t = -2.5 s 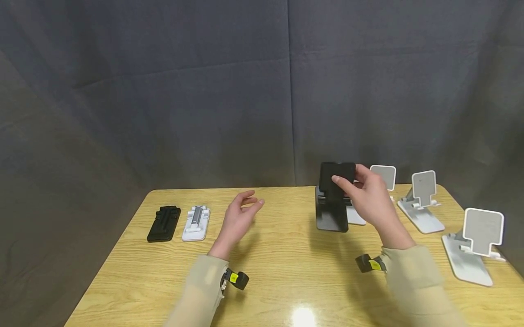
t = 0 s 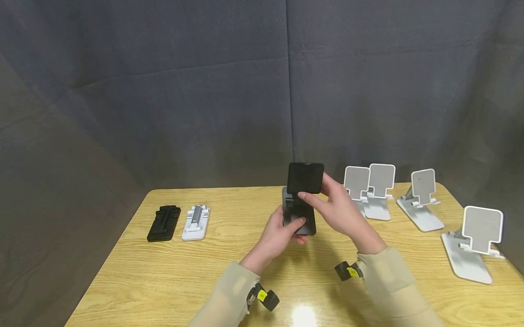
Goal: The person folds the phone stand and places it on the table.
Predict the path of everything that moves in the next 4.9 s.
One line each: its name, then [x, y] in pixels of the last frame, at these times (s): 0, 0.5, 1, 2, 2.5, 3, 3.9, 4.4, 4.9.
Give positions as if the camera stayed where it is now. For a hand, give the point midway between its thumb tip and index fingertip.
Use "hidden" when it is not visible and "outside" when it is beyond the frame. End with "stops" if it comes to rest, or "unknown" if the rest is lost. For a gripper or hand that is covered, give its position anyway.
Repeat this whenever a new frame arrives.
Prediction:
black phone stand: [301, 199] [302, 199] [303, 201] [304, 204] [304, 205] [302, 207] [292, 206] [288, 203] [287, 203]
left hand: [302, 209] [302, 209] [303, 212] [305, 214] [305, 214] [303, 215] [286, 195] [284, 193] [283, 198]
right hand: [300, 185] [301, 185] [302, 186] [304, 175] [313, 163] [307, 171] [301, 181] [297, 192] [292, 202]

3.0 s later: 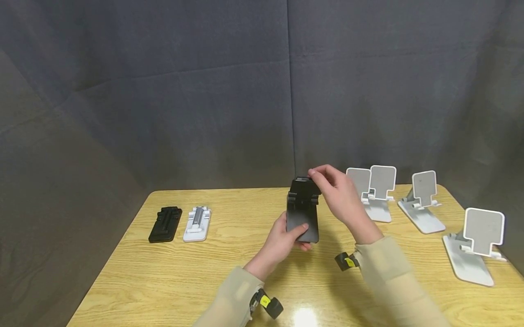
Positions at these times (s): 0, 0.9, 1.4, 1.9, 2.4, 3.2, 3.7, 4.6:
black phone stand: [303, 208] [293, 208] [289, 204] [288, 204] [288, 205] [268, 202] [246, 204] [227, 221]
left hand: [304, 216] [287, 197] [285, 195] [284, 200] [285, 202] [264, 198] [245, 202] [227, 216]
right hand: [308, 172] [302, 183] [298, 194] [293, 203] [293, 209] [311, 200] [335, 187] [355, 178]

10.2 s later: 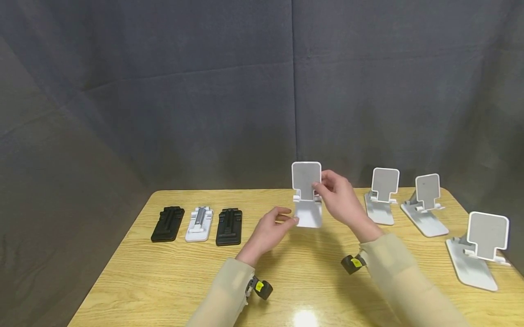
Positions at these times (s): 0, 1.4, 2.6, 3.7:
left hand: [293, 211] [299, 211] [303, 210] [305, 212]
right hand: [312, 181] [305, 184] [301, 187] [310, 162]

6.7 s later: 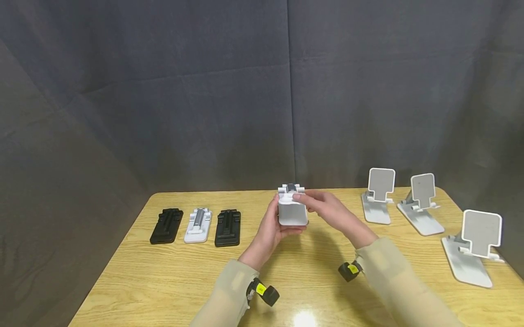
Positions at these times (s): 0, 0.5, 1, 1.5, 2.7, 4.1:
white phone stand: [292, 204] [290, 203] [289, 204] [288, 205] [277, 208] [264, 223]
left hand: [285, 195] [285, 200] [285, 204] [286, 205] [274, 208] [262, 222]
right hand: [298, 193] [296, 202] [293, 208] [293, 211] [308, 202] [374, 176]

